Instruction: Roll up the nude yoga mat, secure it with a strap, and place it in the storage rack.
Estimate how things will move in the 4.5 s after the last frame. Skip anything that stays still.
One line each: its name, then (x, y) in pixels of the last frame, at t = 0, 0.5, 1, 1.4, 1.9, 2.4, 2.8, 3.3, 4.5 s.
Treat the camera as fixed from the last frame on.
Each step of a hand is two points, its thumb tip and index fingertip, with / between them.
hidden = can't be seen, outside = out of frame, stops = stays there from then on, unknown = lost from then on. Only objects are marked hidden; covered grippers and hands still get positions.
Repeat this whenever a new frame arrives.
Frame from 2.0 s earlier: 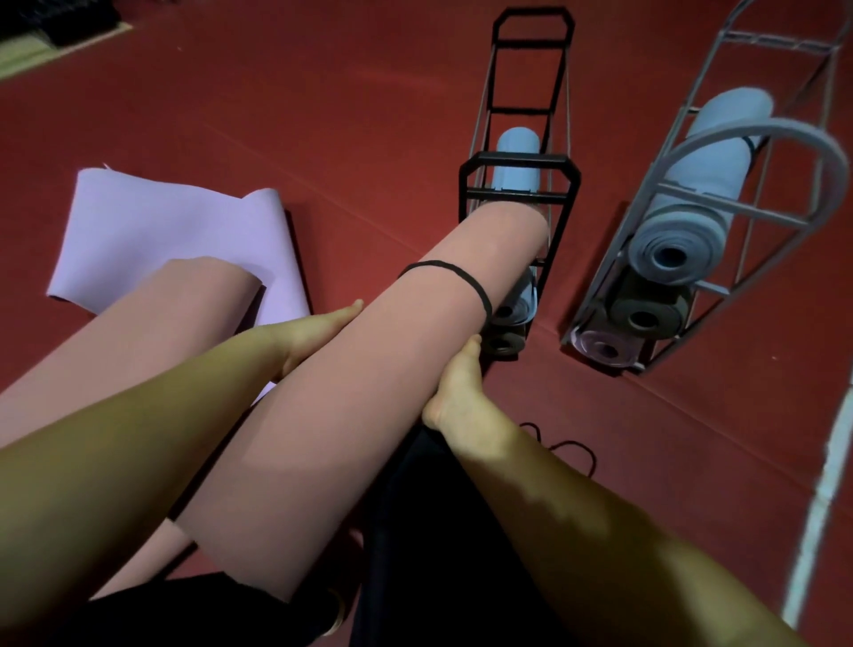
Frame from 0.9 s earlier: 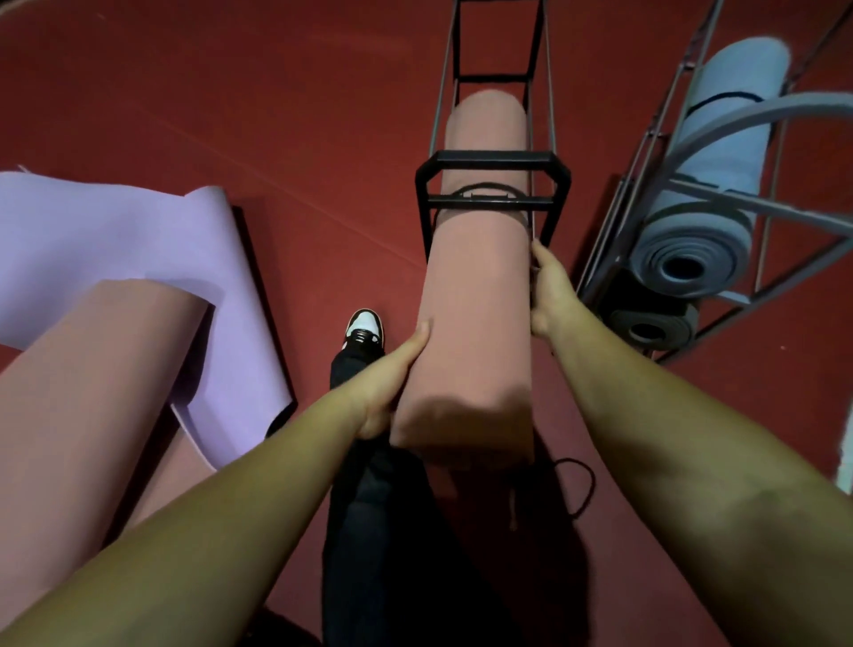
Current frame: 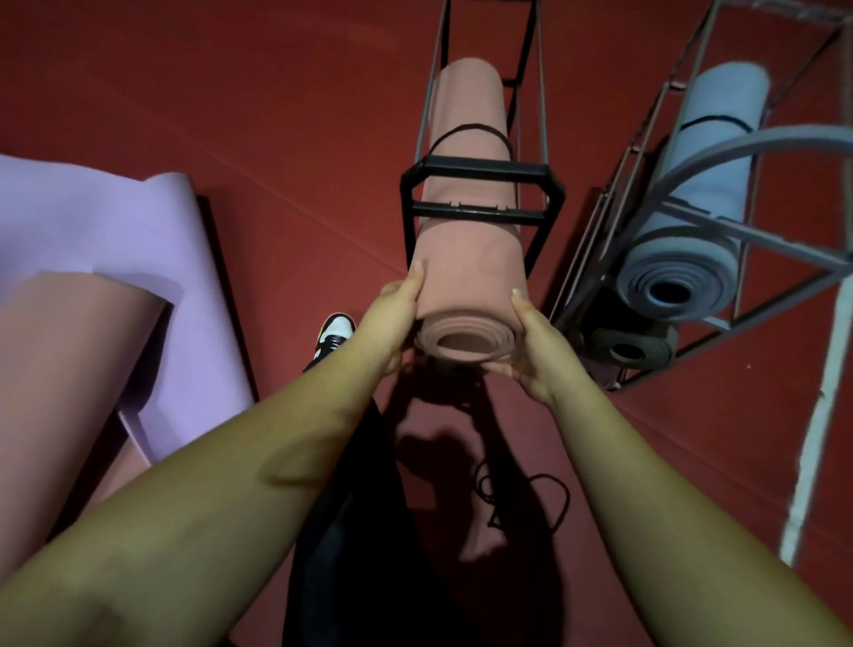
rolled pink yoga mat with black strap: (469, 200) (468, 190) (477, 157) (470, 145) (414, 188) hidden hidden hidden hidden
nude yoga mat with printed lines: (67, 400) (67, 400) (67, 400) (67, 400) (67, 400) (67, 400) outside outside outside
left hand: (424, 256)/(428, 281) (467, 348)/(408, 266) (442, 302)/(422, 263) (452, 279)/(427, 248) (238, 438)/(237, 457) outside outside outside outside
right hand: (509, 290)/(493, 299) (469, 338)/(509, 305) (483, 324)/(487, 303) (476, 292)/(491, 277) (281, 421)/(281, 435) (56, 514)/(78, 518) (86, 618)/(89, 562) (103, 619)/(99, 602) outside

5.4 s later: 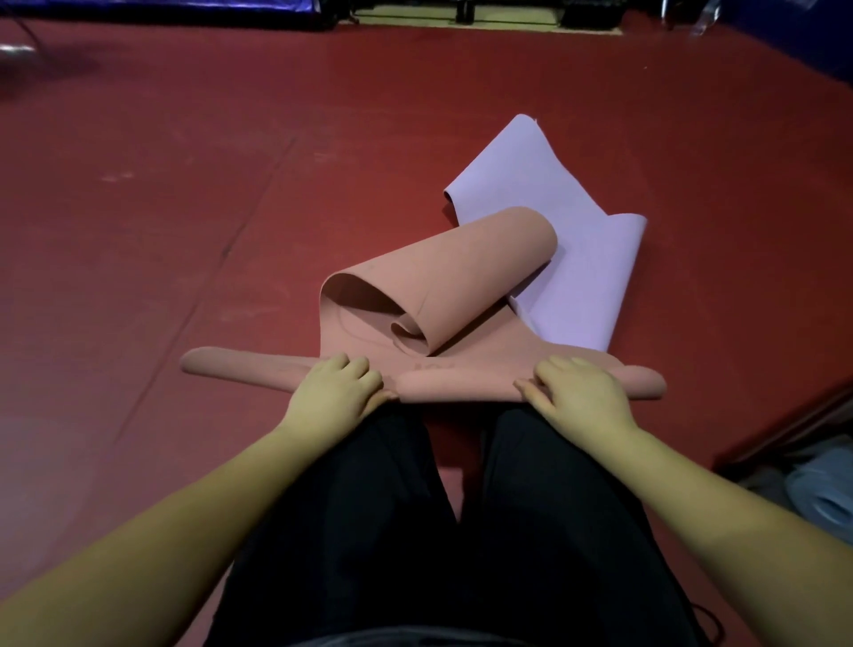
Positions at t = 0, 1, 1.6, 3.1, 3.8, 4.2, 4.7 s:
nude yoga mat with printed lines: (433, 334) (427, 334) (427, 329) (418, 325) stops
left hand: (390, 390)/(358, 393) (363, 359)/(347, 377) (363, 355)/(352, 382) (315, 370)/(297, 385) (317, 374)/(297, 399) (315, 396)/(299, 414) (308, 356)/(304, 387)
right hand: (522, 384)/(551, 397) (517, 361)/(524, 364) (526, 345)/(557, 375) (548, 364)/(568, 368) (542, 345)/(569, 370) (548, 366)/(580, 393) (545, 361)/(572, 384)

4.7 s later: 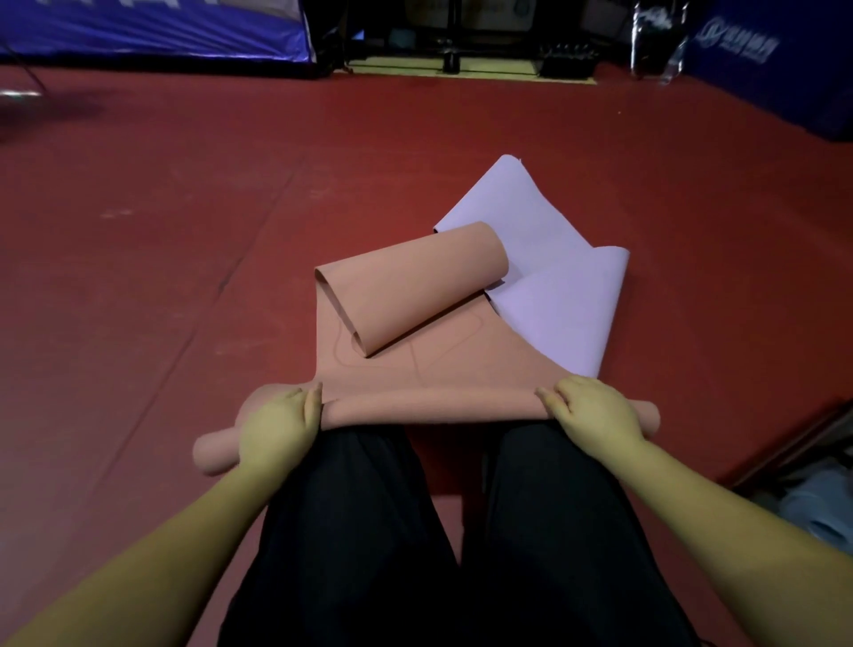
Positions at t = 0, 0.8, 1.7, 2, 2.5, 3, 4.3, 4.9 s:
nude yoga mat with printed lines: (420, 354) (422, 355) (422, 349) (420, 348) (423, 364) (420, 360) (420, 359) (422, 373)
left hand: (310, 388)/(305, 419) (326, 387)/(310, 401) (328, 369)/(315, 394) (333, 347)/(312, 380) (320, 380)/(319, 374) (342, 385)/(316, 416) (330, 352)/(313, 387) (327, 370)/(319, 396)
right hand: (541, 389)/(567, 411) (525, 374)/(544, 388) (535, 369)/(560, 395) (529, 358)/(551, 379) (524, 372)/(534, 383) (517, 371)/(542, 374) (533, 352)/(556, 364) (536, 363)/(548, 375)

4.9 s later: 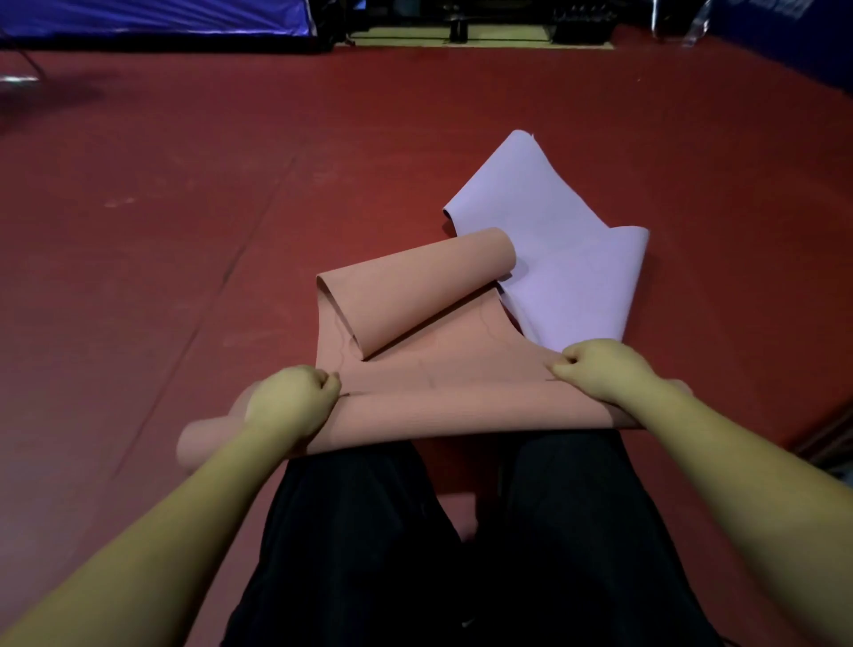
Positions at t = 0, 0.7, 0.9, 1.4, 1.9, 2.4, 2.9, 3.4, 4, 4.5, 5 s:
left hand: (329, 372)/(321, 400) (338, 357)/(323, 386) (348, 355)/(332, 372) (345, 362)/(334, 374) (356, 359)/(329, 373) (351, 354)/(331, 384) (361, 377)/(337, 403) (370, 337)/(348, 357) (368, 345)/(340, 379) (362, 344)/(347, 370) (369, 376)/(347, 392)
right hand: (552, 362)/(565, 374) (549, 336)/(569, 372) (556, 377)/(570, 377) (541, 347)/(563, 372) (562, 357)/(580, 360) (554, 370)/(571, 371) (552, 335)/(572, 365) (555, 362)/(578, 381) (559, 342)/(582, 363) (551, 358)/(562, 362) (541, 336)/(557, 358)

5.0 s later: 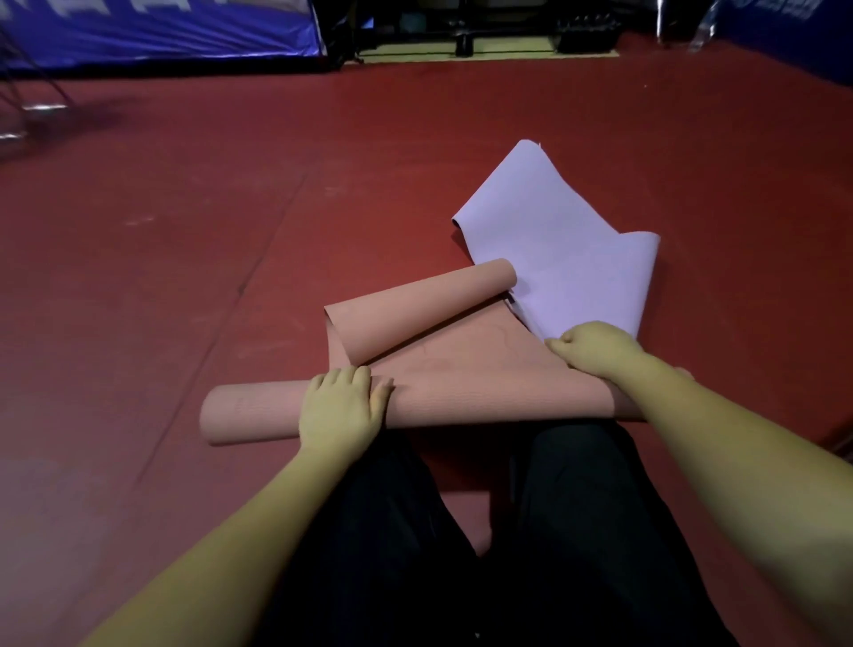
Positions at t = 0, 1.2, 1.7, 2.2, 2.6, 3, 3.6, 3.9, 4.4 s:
nude yoga mat with printed lines: (446, 384) (454, 407) (445, 395) (449, 383) (443, 382) (446, 380) (445, 407) (446, 398) (447, 386)
left hand: (382, 384)/(361, 400) (380, 368)/(368, 377) (386, 384)/(368, 406) (401, 346)/(374, 352) (385, 346)/(374, 359) (396, 357)/(372, 379) (388, 355)/(369, 380) (378, 374)/(360, 393) (399, 350)/(375, 375)
right hand: (551, 343)/(567, 364) (568, 362)/(591, 371) (550, 346)/(563, 364) (563, 372)/(582, 372) (555, 357)/(577, 371) (562, 348)/(582, 368) (558, 356)/(576, 363) (560, 348)/(581, 362) (547, 331)/(573, 359)

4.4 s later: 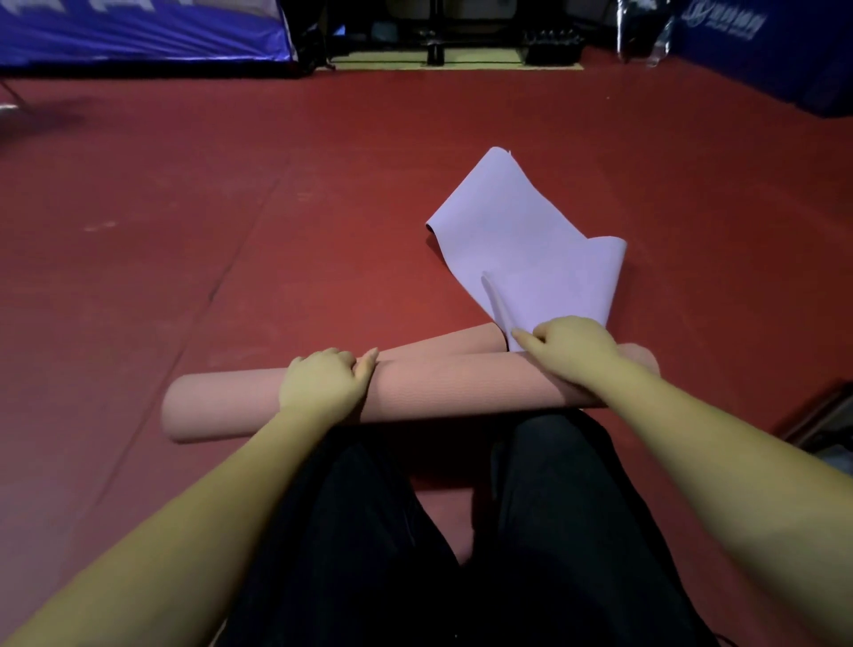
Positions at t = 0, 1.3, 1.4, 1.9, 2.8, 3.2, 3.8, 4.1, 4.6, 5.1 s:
nude yoga mat with printed lines: (420, 387) (416, 391) (417, 387) (416, 382) (418, 392) (413, 400) (418, 387) (424, 384) (441, 405) (435, 407)
left hand: (371, 352)/(348, 378) (365, 370)/(343, 390) (369, 357)/(346, 381) (383, 335)/(358, 352) (392, 341)/(367, 365) (394, 347)/(365, 364) (355, 341)/(343, 370) (359, 361)/(344, 375) (380, 350)/(358, 373) (381, 356)/(353, 368)
right hand: (516, 330)/(541, 357) (495, 340)/(517, 348) (501, 321)/(519, 345) (500, 350)/(530, 354) (515, 333)/(542, 342) (499, 329)/(532, 351) (494, 360)/(528, 366) (494, 342)/(522, 357) (524, 346)/(548, 361) (511, 323)/(534, 352)

